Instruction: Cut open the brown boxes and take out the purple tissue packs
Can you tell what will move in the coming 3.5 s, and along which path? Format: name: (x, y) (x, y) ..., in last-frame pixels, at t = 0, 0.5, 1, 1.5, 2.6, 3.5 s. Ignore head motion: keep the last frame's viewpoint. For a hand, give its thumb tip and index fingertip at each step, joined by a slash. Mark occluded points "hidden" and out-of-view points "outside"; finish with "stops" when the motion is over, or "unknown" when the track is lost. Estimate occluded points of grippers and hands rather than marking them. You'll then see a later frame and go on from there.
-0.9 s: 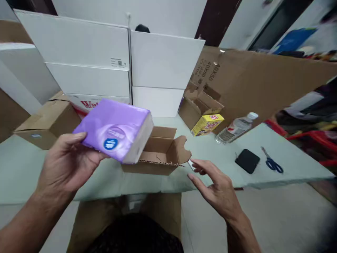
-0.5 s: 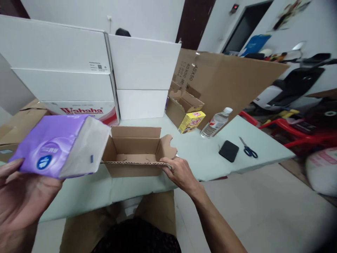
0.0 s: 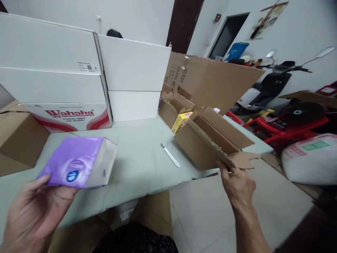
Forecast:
purple tissue pack: (80, 162) (115, 164) (119, 161) (127, 159) (164, 165) (188, 131)
brown cardboard box: (213, 141) (205, 137) (203, 134) (192, 124) (178, 111) (178, 111)
left hand: (54, 171)/(55, 154) (97, 168)/(96, 152) (106, 163)/(105, 149) (114, 161)/(113, 150) (157, 168)/(155, 152) (132, 176)/(130, 175)
right hand: (219, 162)/(222, 165) (211, 150)/(213, 154) (207, 146)/(209, 149) (193, 134)/(195, 136) (169, 167)/(157, 146) (187, 139)/(194, 137)

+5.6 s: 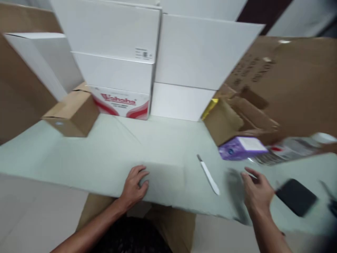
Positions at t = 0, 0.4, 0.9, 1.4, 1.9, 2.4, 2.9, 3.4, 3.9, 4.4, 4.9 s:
white utility knife: (209, 175) (209, 175) (206, 170) (203, 170) (201, 169) (214, 157) (159, 151) (150, 149) (151, 151) (165, 154) (193, 157)
brown cardboard box: (73, 113) (73, 113) (72, 124) (145, 153) (157, 161) (158, 160) (155, 160) (153, 159) (153, 160) (157, 159) (157, 160)
left hand: (145, 182)/(150, 176) (91, 134)/(66, 121) (69, 135)/(40, 120) (130, 176)/(116, 147) (131, 171)/(132, 139) (138, 166)/(136, 138) (140, 162)/(140, 141) (138, 164)/(140, 142) (136, 162)/(140, 143) (135, 161)/(139, 144) (134, 160)/(138, 145)
right hand: (242, 170)/(243, 167) (197, 173)/(208, 158) (202, 174)/(209, 171) (203, 178)/(206, 172) (204, 179)/(204, 174) (215, 168)/(211, 167) (166, 153)/(166, 155) (155, 150)/(160, 153) (161, 150)/(163, 154) (180, 153)/(176, 157) (200, 156)/(206, 162)

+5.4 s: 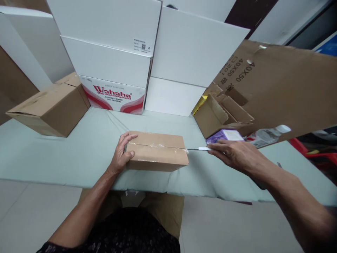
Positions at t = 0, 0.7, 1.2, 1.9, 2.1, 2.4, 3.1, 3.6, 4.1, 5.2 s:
white utility knife: (202, 149) (191, 160) hidden hidden hidden hidden (199, 170) (199, 170) (199, 170) hidden
brown cardboard box: (156, 151) (158, 153) (155, 158) (155, 159) (157, 157) (158, 155) (159, 152) (156, 148) (155, 151) (158, 156)
left hand: (133, 151)/(136, 137) (132, 159)/(127, 145) (134, 165)/(130, 166) (137, 163)/(139, 157) (137, 165)/(139, 158) (138, 165)/(140, 157) (142, 151)/(145, 154) (120, 146)/(120, 141) (127, 142)/(129, 136) unknown
right hand: (208, 148)/(208, 149) (191, 159)/(190, 157) (188, 173)/(178, 169) (183, 169)/(177, 163) (176, 152)/(172, 138) (166, 147)/(167, 134) (190, 134)/(185, 131) (191, 145)/(186, 140) (189, 150)/(187, 141) (157, 155)/(159, 147)

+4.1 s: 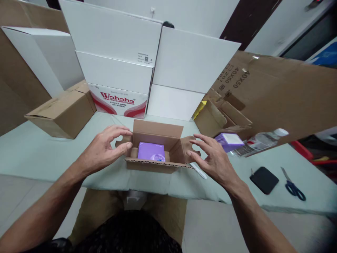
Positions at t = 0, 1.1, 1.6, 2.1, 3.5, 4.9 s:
purple tissue pack: (152, 153) (153, 154) (154, 150) (157, 141) (172, 127) (147, 117)
right hand: (188, 150)/(187, 142) (159, 156)/(160, 148) (162, 144)/(164, 139) (169, 135)/(168, 131) (175, 143)/(190, 123) (188, 163)/(190, 151)

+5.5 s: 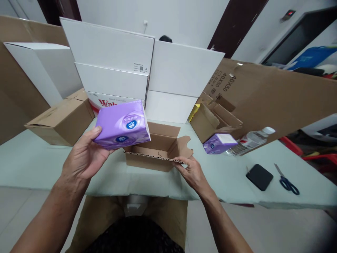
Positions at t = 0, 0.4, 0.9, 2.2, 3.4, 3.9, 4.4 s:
brown cardboard box: (155, 150) (189, 143) hidden (252, 163) (216, 125) (213, 122) (213, 122)
purple tissue pack: (122, 124) (102, 130) (147, 153) (163, 161) (162, 160) (172, 166) (211, 154)
left hand: (105, 124)/(107, 111) (86, 131)/(84, 114) (135, 152)/(135, 143) (156, 158)/(152, 151) (156, 156)/(149, 151) (164, 162)/(157, 151) (167, 165)/(159, 155)
right hand: (174, 161)/(170, 161) (209, 165)/(205, 164) unknown

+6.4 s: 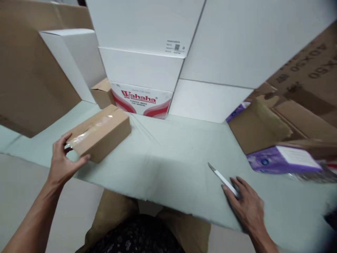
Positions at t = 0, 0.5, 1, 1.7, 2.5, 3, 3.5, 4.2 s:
white utility knife: (224, 181) (245, 181) (235, 170) (175, 153) (192, 159) (225, 169) (257, 182) (232, 165)
brown cardboard box: (99, 134) (185, 166) (187, 165) (180, 165) (182, 164) (183, 165) (185, 167) (186, 169)
left hand: (91, 152)/(73, 131) (155, 172)/(157, 139) (166, 162)/(164, 137) (161, 161)/(159, 135) (160, 160)/(160, 137) (158, 160)/(159, 138) (157, 159)/(158, 138) (156, 159)/(155, 139)
right hand: (225, 187)/(227, 180) (246, 188)/(241, 186) (235, 178)/(227, 173) (184, 157)/(189, 162) (215, 164)/(211, 169) (238, 173)/(239, 178) (272, 191)/(269, 188) (236, 171)/(235, 171)

